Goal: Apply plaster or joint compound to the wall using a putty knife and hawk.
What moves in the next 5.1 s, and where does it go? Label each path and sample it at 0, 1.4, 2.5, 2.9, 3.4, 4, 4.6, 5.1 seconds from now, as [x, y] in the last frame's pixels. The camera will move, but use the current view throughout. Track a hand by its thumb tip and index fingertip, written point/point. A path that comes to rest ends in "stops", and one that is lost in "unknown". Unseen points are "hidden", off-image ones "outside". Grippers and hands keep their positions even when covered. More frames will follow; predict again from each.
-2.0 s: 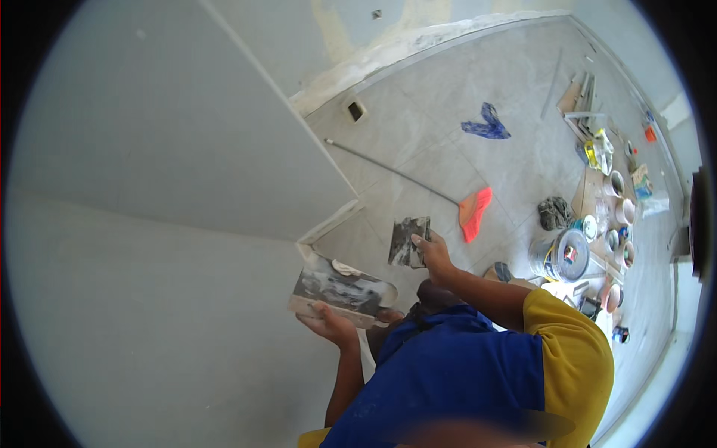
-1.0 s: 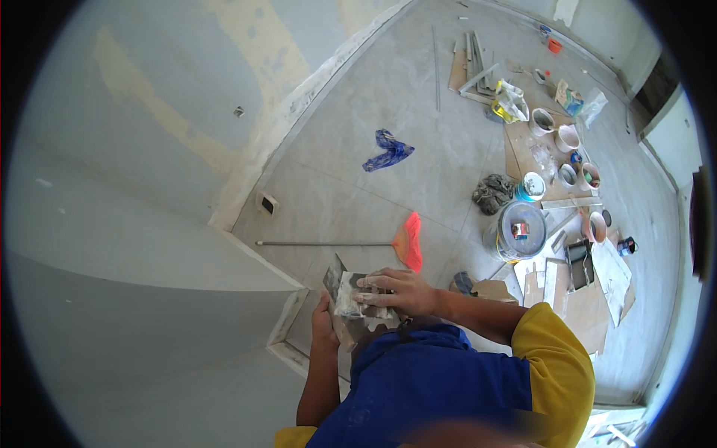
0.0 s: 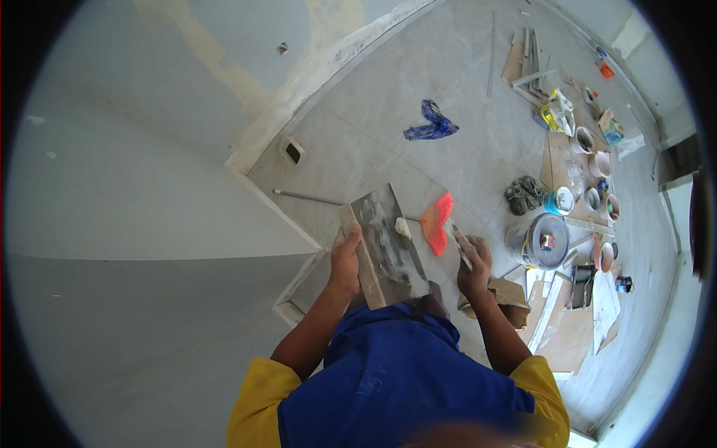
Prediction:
wide metal scraper with wooden grip: [384, 246] [449, 234] [543, 119] [550, 101] [530, 84] [491, 62] [476, 105] [480, 116]
small metal putty knife: [460, 244] [488, 234] [551, 160] [555, 108] [553, 64] [542, 101] [491, 130] [491, 122]
left hand: [360, 228]/[370, 222] [441, 211]/[452, 218] [537, 127]/[530, 115] [546, 112]/[555, 107] [517, 69]/[520, 73] [479, 50]/[483, 59] [471, 96]/[475, 104] [476, 107]/[481, 115]
right hand: [453, 250]/[454, 233] [490, 248]/[490, 228] [559, 165]/[553, 162] [561, 114]/[552, 111] [563, 76]/[556, 60] [542, 101]/[542, 103] [491, 130]/[493, 131] [487, 121]/[491, 123]

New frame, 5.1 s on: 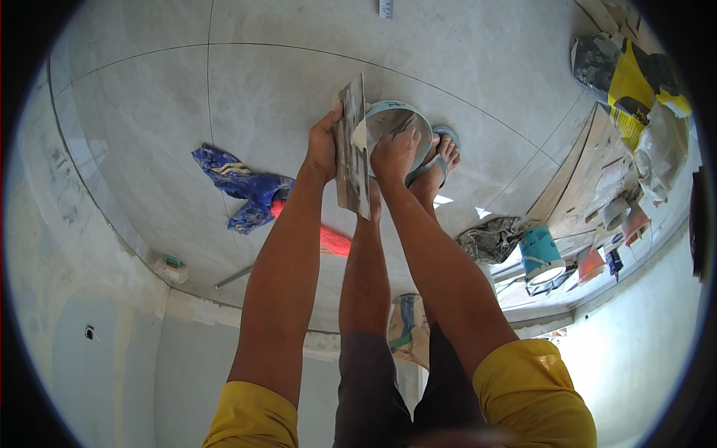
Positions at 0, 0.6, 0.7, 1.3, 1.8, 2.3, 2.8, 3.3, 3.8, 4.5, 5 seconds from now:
wide metal scraper with wooden grip: [354, 146] [336, 151] [334, 154] [341, 161] [340, 164] [320, 179] [350, 187] [286, 180] [304, 210] [306, 220] [310, 241]
small metal putty knife: [403, 129] [394, 131] [393, 132] [384, 136] [378, 154] [395, 166] [398, 211] [407, 164] [390, 169] [398, 171] [404, 173]
left hand: [334, 106]/[363, 107] [323, 106]/[352, 122] [320, 109]/[340, 134] [323, 109]/[341, 140] [320, 116]/[343, 134] [287, 147]/[321, 142] [322, 158]/[344, 155] [249, 157]/[282, 145] [263, 180]/[291, 173] [263, 191]/[290, 182] [257, 220]/[289, 200]
right hand: [389, 136]/[404, 126] [398, 141]/[399, 122] [397, 140]/[403, 120] [398, 147]/[390, 133] [394, 157]/[388, 147] [407, 168]/[406, 151] [415, 223]/[398, 207] [418, 182]/[403, 161] [390, 177]/[387, 170] [376, 168]/[377, 164] [409, 174]/[413, 170]

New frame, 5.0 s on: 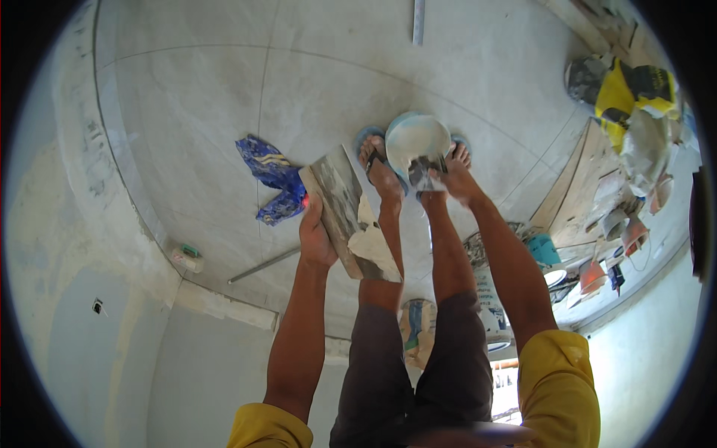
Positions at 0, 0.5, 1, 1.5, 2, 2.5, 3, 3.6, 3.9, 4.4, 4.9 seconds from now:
wide metal scraper with wooden grip: [352, 215] outside hidden hidden hidden hidden hidden hidden hidden hidden hidden
left hand: [310, 194]/[337, 182] outside unknown

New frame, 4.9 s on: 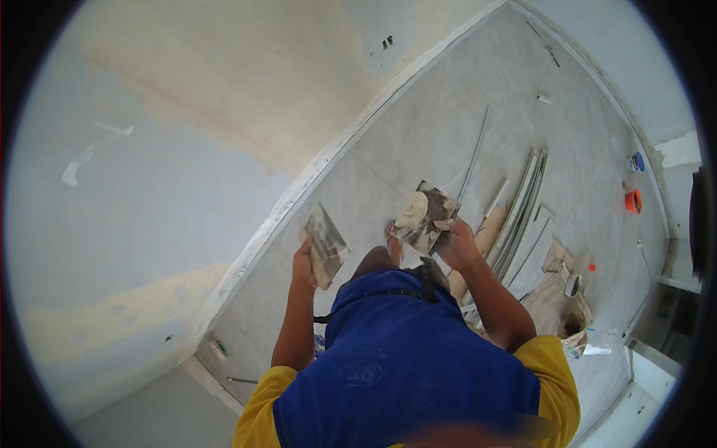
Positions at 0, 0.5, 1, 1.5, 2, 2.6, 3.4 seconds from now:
wide metal scraper with wooden grip: [325, 244] [423, 129] [433, 57] [442, 11] [445, 77] [434, 97] [434, 94]
small metal putty knife: [425, 218] [447, 84] [481, 24] [483, 7] [456, 56] [453, 49] [420, 69]
left hand: [308, 237]/[322, 232] [404, 106]/[421, 111] [414, 39]/[423, 47] outside/[433, 6] [435, 69]/[439, 75] [425, 88]/[424, 92] [427, 86]/[423, 90]
right hand: [439, 221]/[426, 207] [460, 103]/[454, 84] [486, 35]/[476, 24] [492, 13]/[481, 6] [460, 53]/[457, 54] [453, 48]/[452, 49] [420, 77]/[423, 65]

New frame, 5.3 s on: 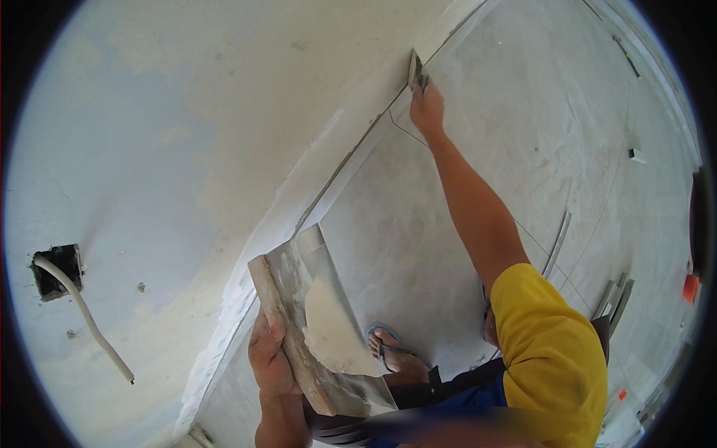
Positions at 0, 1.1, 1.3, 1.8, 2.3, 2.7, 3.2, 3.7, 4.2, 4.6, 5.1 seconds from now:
wide metal scraper with wooden grip: [317, 325] [328, 328] [321, 331] [302, 337] [292, 343] [282, 340] [277, 343] [275, 343] [269, 347] [264, 350] [258, 355]
small metal putty knife: [417, 72] [426, 95] [365, 117] [318, 209] [346, 155] [395, 108] [359, 100] [433, 61] [295, 223] [348, 161] [316, 233]
left hand: [273, 315]/[290, 286] [269, 329]/[280, 296] unknown
right hand: [416, 87]/[420, 80] [415, 123]/[420, 96] [369, 142]/[374, 112] [341, 225]/[335, 214] [356, 174]/[356, 148] [394, 129]/[396, 109] [366, 121]/[369, 92] [425, 75]/[429, 63] [305, 236]/[297, 211] [343, 187]/[344, 161] [306, 255]/[304, 244]

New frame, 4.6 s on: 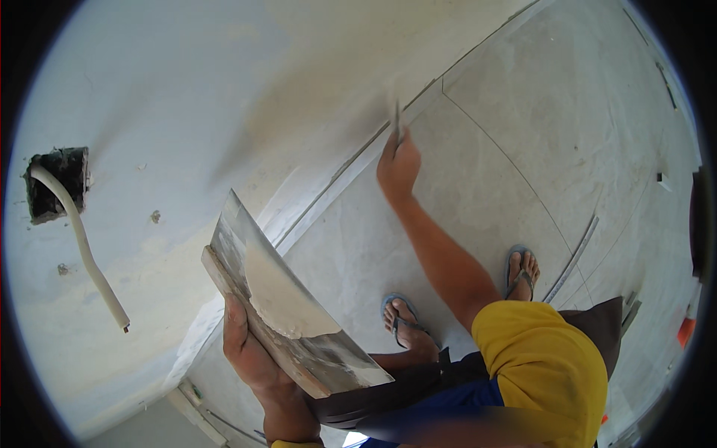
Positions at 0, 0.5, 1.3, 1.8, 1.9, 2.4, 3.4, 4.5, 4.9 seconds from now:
wide metal scraper with wooden grip: [287, 305] [279, 310] [266, 318] [262, 314] [262, 316] [259, 315] [244, 403] [268, 364] [284, 362]
small metal putty knife: [395, 118] [348, 188] [352, 180] [361, 167] [369, 159] [335, 153] [303, 208] [242, 264] [256, 349]
right hand: [386, 143]/[392, 118] [334, 209]/[333, 198] [344, 186]/[342, 172] [354, 174]/[349, 165] [361, 162]/[356, 154] [334, 164]/[330, 155] [293, 225]/[300, 203] [254, 278]/[241, 259] [269, 347]/[247, 346]

